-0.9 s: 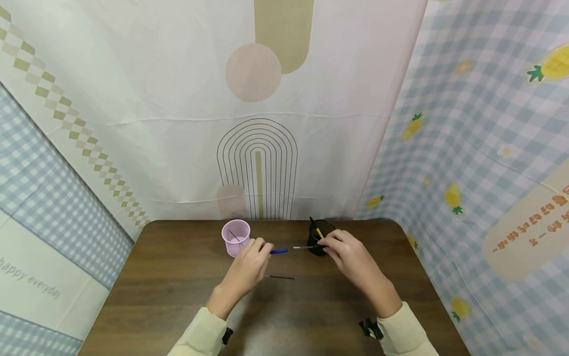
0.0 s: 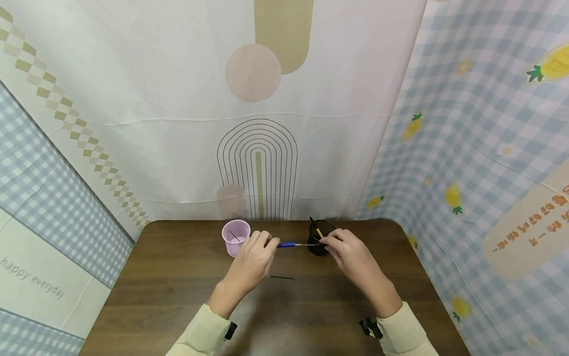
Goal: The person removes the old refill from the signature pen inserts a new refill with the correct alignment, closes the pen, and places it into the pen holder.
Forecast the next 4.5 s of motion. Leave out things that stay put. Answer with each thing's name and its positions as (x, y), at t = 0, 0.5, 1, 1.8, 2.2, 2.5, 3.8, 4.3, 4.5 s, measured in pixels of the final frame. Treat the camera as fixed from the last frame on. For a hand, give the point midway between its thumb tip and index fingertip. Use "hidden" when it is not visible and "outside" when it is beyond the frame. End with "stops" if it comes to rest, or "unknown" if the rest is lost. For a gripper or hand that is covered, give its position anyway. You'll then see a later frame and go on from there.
blue pen barrel: (284, 245) (288, 244) (295, 243) (301, 244) (301, 244) (301, 244) (296, 243) stops
left hand: (277, 244) (279, 243) (287, 243) stops

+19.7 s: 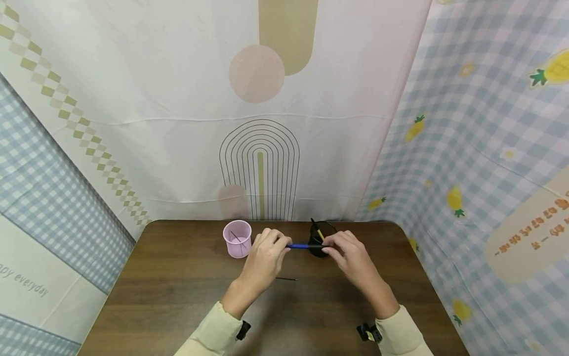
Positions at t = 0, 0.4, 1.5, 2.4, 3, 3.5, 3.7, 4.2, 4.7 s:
blue pen barrel: (295, 246) (296, 246) (301, 244) (305, 230) (315, 225) (326, 225) (329, 226) (327, 230) (323, 235)
black pen grip with refill: (317, 246) (318, 247) (319, 244) (328, 230) (337, 224) (346, 223) (347, 223) (342, 225) (332, 228)
left hand: (292, 244) (293, 245) (299, 244) (289, 240) (285, 250) (281, 257) (281, 260) (281, 268) (281, 271)
right hand: (325, 248) (322, 248) (319, 245) (333, 231) (340, 226) (348, 224) (350, 221) (347, 223) (339, 226)

